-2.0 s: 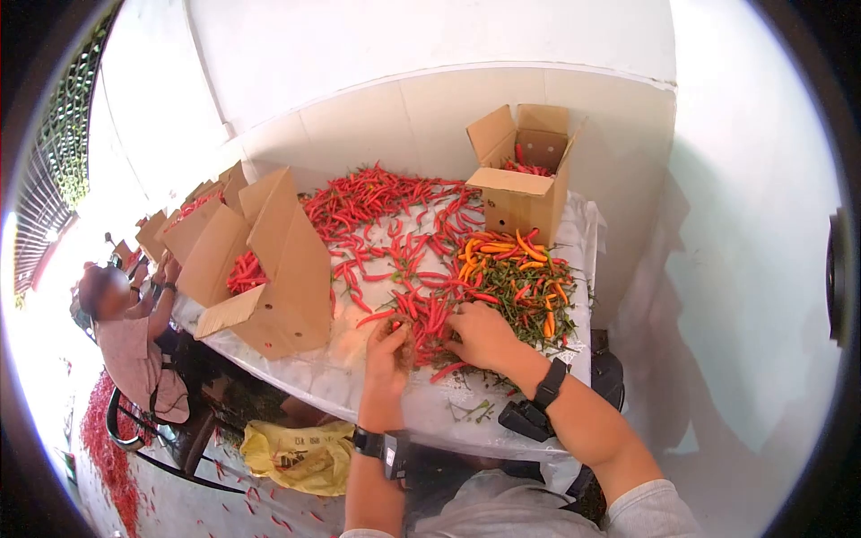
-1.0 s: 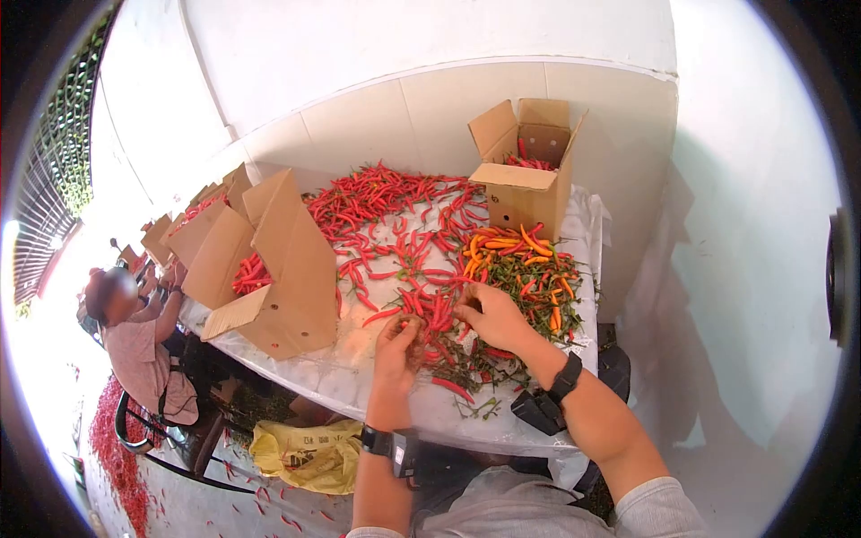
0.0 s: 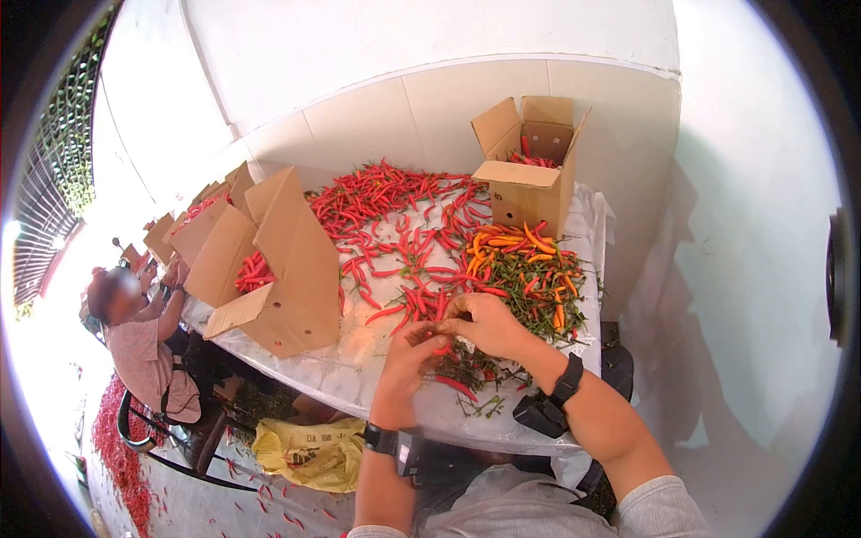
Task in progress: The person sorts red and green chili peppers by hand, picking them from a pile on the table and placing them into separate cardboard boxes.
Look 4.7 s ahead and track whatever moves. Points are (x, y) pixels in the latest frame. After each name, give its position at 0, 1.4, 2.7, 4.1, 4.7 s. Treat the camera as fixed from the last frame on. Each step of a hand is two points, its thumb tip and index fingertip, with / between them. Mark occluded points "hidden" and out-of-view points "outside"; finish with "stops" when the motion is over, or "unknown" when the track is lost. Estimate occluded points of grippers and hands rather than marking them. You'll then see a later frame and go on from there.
handful of red chili peppers: (433, 346) (427, 347) (412, 346) (423, 353) (412, 350)
left hand: (442, 336)/(439, 326) (440, 338)/(438, 326) (414, 325)/(412, 322) (435, 344)/(438, 336) (413, 328)/(426, 323)
right hand: (443, 324)/(451, 322) (431, 325)/(450, 332) (493, 339)/(478, 333) (448, 336)/(449, 322) (489, 349)/(482, 339)

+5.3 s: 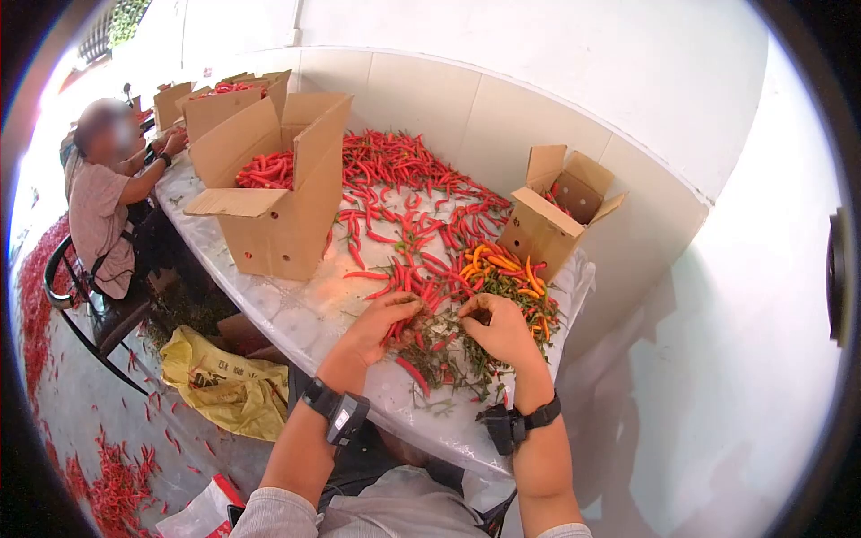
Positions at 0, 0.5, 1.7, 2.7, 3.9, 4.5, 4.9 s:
handful of red chili peppers: (398, 327) (395, 327) (406, 330) (383, 311) (380, 317) (401, 319) (402, 322)
small red chili pepper: hidden hidden hidden hidden (424, 337) (425, 312) (427, 312)
left hand: (416, 303)/(423, 309) (415, 303)/(417, 303) (424, 323)/(427, 310) (393, 285)/(394, 286) (392, 283)/(390, 286) (424, 310)/(422, 306) (425, 317)/(426, 311)
right hand: (467, 324)/(467, 314) (443, 352)/(436, 341) (440, 307)/(438, 310) (438, 324)/(442, 311) (438, 344)/(446, 336) (443, 306)/(444, 300) (445, 304)/(446, 296)

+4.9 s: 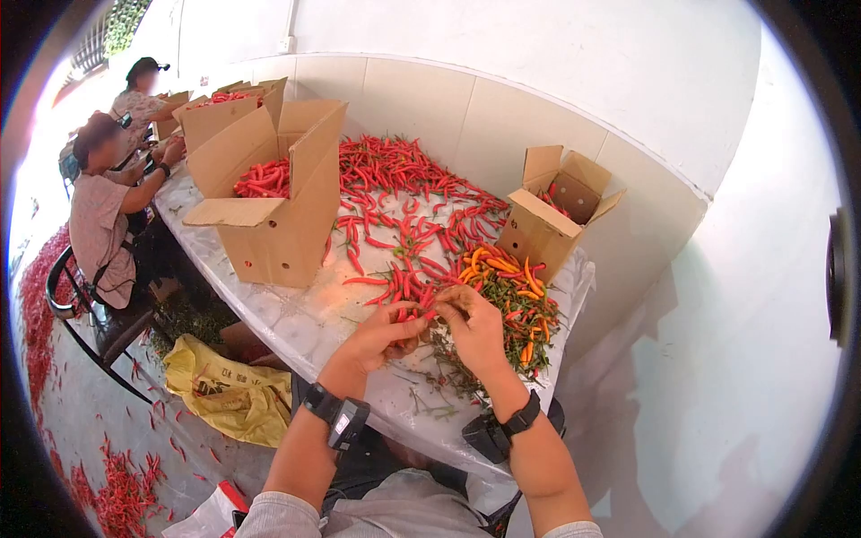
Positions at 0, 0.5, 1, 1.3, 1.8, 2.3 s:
handful of red chili peppers: (401, 327) (383, 321) (387, 316) (397, 320) (401, 321) (402, 326)
curved red chili pepper: hidden hidden (436, 316) (424, 329) (415, 339) (421, 331)
left hand: (424, 321)/(425, 315) (392, 294)/(397, 295) (399, 295)/(397, 292) (423, 315)/(421, 308) (425, 322)/(424, 313) (425, 328)/(425, 317)
right hand: (443, 308)/(444, 299) (431, 335)/(426, 322) (447, 300)/(448, 290) (445, 299)/(442, 299) (432, 305)/(437, 311) (436, 304)/(438, 316)

